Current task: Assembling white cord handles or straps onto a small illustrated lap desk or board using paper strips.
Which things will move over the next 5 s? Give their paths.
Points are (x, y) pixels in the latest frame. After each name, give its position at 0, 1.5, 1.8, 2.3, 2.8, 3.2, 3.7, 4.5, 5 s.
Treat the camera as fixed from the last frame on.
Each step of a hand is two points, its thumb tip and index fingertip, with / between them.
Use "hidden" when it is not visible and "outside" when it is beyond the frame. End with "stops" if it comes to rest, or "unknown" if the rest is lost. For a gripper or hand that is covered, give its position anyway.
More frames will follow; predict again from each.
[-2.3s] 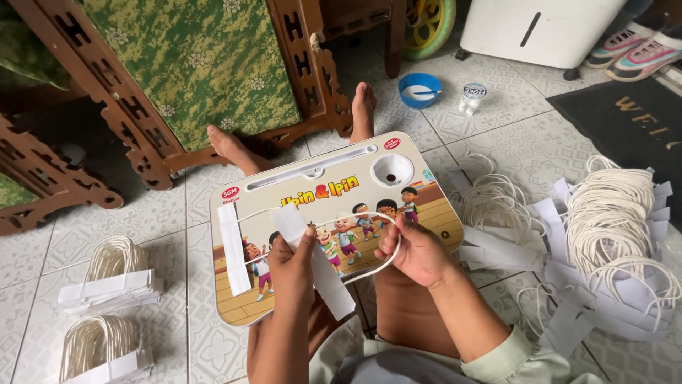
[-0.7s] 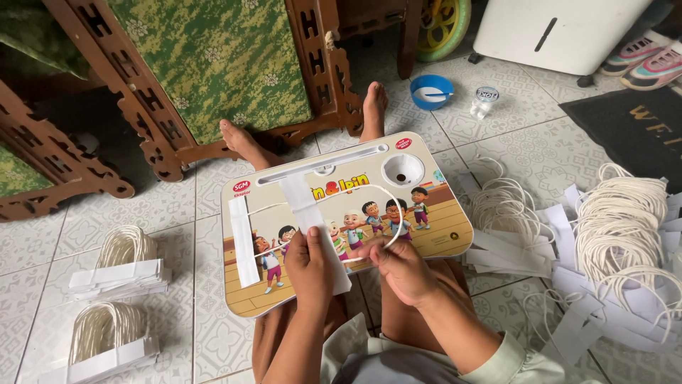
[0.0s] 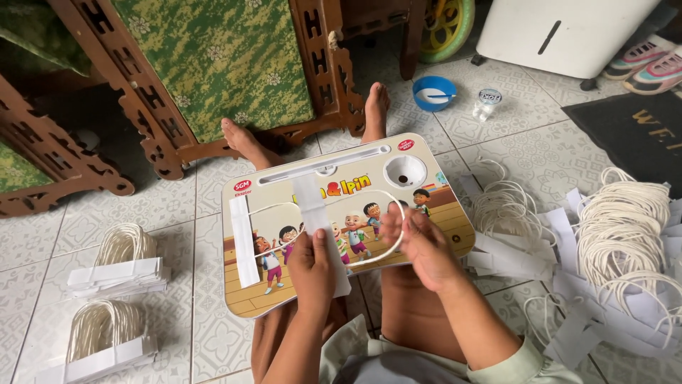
white cord handle with paper strip: (324, 226) (247, 232) (245, 239) (249, 241) (253, 243) (254, 242) (255, 241) (243, 238) (236, 236)
left hand: (316, 232)/(325, 248) (245, 276)/(237, 266) (240, 279)/(234, 271) (242, 278)/(236, 271) (244, 275)/(240, 272) (245, 276)/(236, 265) (243, 272)/(237, 263) (242, 266)/(233, 263) (226, 262)/(223, 265)
right hand: (409, 220)/(393, 206) (235, 191)/(230, 179) (235, 198)/(228, 188) (240, 205)/(234, 195) (244, 207)/(240, 199) (246, 207)/(244, 199) (248, 206)/(247, 199) (308, 162)/(303, 155) (309, 234)/(304, 220)

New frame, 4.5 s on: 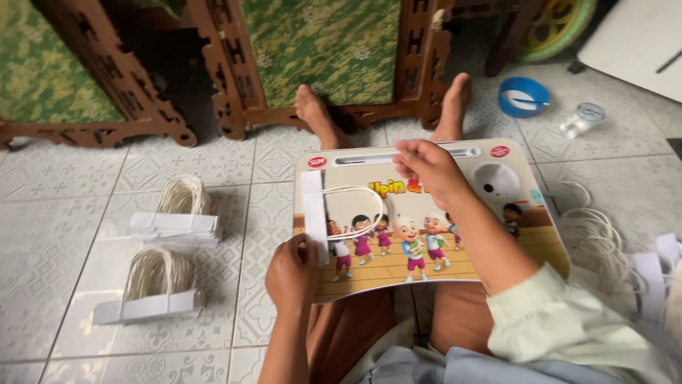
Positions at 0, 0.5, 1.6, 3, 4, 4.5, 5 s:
white cord handle with paper strip: hidden hidden (596, 300) (537, 241) (423, 264) (428, 277) (428, 279)
left hand: (314, 247)/(304, 241) (300, 240)/(293, 241) (598, 304)/(571, 280) (544, 250)/(544, 243) (435, 245)/(422, 249) (433, 241)/(425, 249) (439, 249)/(421, 256)
right hand: (403, 152)/(397, 143) (390, 229)/(386, 214) (640, 318)/(643, 312) (615, 277)/(617, 251) (473, 249)/(459, 261) (493, 222)/(478, 237) (518, 219)/(510, 248)

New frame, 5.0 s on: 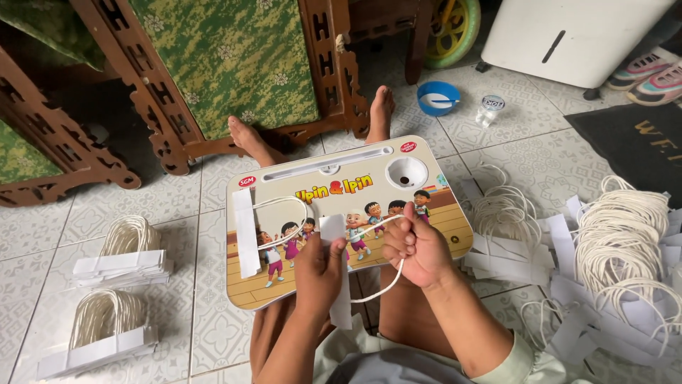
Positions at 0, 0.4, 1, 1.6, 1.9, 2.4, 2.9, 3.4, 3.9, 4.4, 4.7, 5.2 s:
white cord handle with paper strip: (343, 269) (325, 262) (318, 232) (327, 237) (323, 236) (323, 236) (324, 239) (311, 236) (312, 251) (305, 269) (300, 280) (295, 284)
left hand: (346, 240)/(335, 250) (317, 231)/(317, 240) (316, 233)/(316, 240) (325, 242)/(327, 260) (316, 240)/(323, 258) (319, 241)/(322, 258) (321, 244)/(323, 264) (303, 238)/(310, 255) (290, 233)/(294, 240) (272, 235)/(276, 231) (260, 241)/(268, 237) (253, 245)/(261, 232)
right hand: (411, 203)/(407, 229) (407, 218)/(402, 242) (404, 221)/(391, 227) (424, 213)/(400, 214) (367, 263)/(353, 259) (387, 250)/(375, 246) (386, 243)/(380, 234) (393, 230)/(380, 222) (344, 285)/(341, 290) (338, 302)/(343, 316) (330, 316)/(335, 330) (328, 319)/(331, 333)

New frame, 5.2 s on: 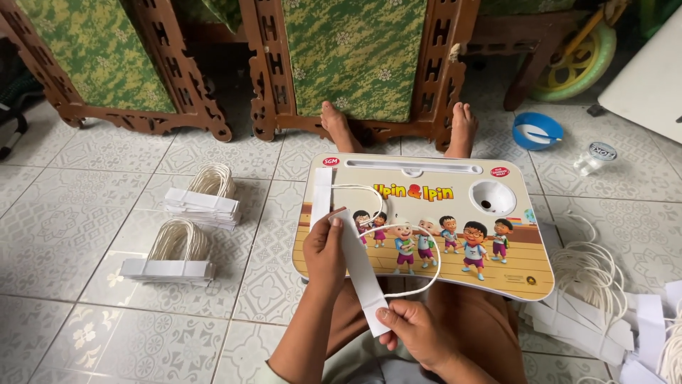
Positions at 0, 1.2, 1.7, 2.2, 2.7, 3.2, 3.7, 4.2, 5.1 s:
white cord handle with paper strip: (361, 271) (364, 270) (352, 273) (352, 253) (344, 251) (349, 228) (350, 227) (391, 234) (406, 215)
left hand: (336, 223)/(343, 214) (305, 217)/(324, 227) (308, 222)/(317, 231) (335, 231)/(348, 241) (323, 231)/(337, 235) (355, 240)/(363, 243) (355, 242)/(364, 245) (398, 253)/(393, 263) (415, 258)/(405, 236)
right hand: (382, 314)/(381, 329) (387, 310)/(384, 326) (379, 319)/(381, 333) (371, 296)/(370, 307) (364, 296)/(364, 311) (376, 278)/(379, 294) (371, 294)/(371, 304) (436, 246)/(429, 245) (411, 189)/(407, 174)

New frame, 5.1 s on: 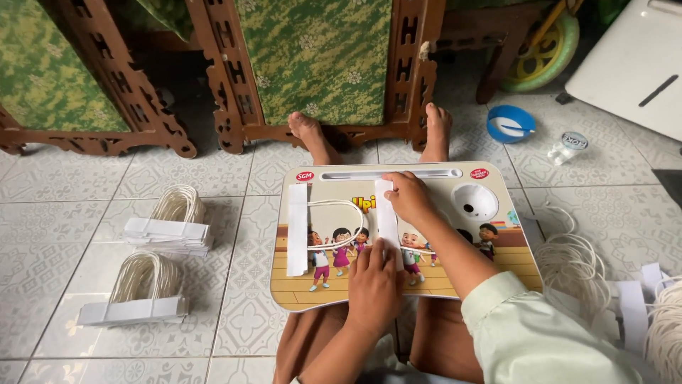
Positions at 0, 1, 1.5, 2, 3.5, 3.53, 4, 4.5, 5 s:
white cord handle with paper strip: (388, 224) (386, 223) (388, 225) (401, 231) stops
white cord handle with paper strip: hidden hidden hidden hidden (585, 320) (586, 319) (615, 311) (496, 279) (402, 282)
left hand: (402, 273)/(389, 249) (412, 286)/(389, 253) (412, 288)/(391, 256) (499, 328)/(493, 302) (591, 330)/(558, 305) (592, 329)/(561, 303) (622, 339)/(619, 329) (492, 263)/(495, 258) (400, 278)/(405, 273)
right hand: (390, 194)/(384, 178) (391, 196)/(382, 184) (390, 196)/(384, 180) (565, 215)/(558, 197) (620, 335)/(620, 338) (622, 335)/(623, 337) outside (540, 331)/(535, 331) (433, 276)/(438, 263)

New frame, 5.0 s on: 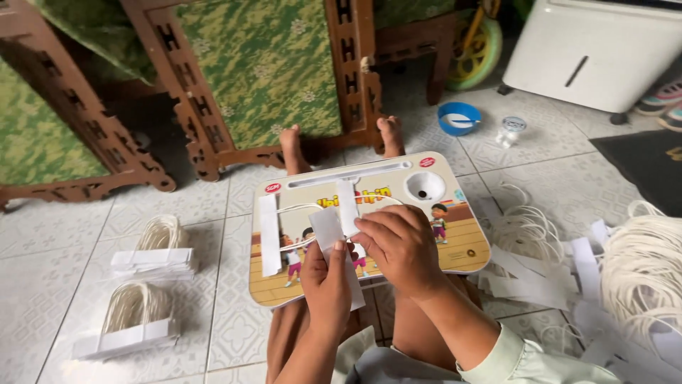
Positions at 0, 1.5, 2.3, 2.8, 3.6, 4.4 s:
white cord handle with paper strip: (337, 247) (302, 258) (284, 266) (281, 266) (280, 246) (278, 249)
left hand: (339, 247)/(344, 244) (296, 237)/(299, 240) (270, 253)/(278, 264) (265, 251)/(272, 245) (281, 252)/(291, 270) (278, 256)/(284, 276)
right hand: (357, 236)/(357, 223) (374, 226)/(365, 238) (367, 227)/(360, 249) (361, 242)/(352, 254) (347, 266)/(334, 276) (350, 270)/(341, 271)

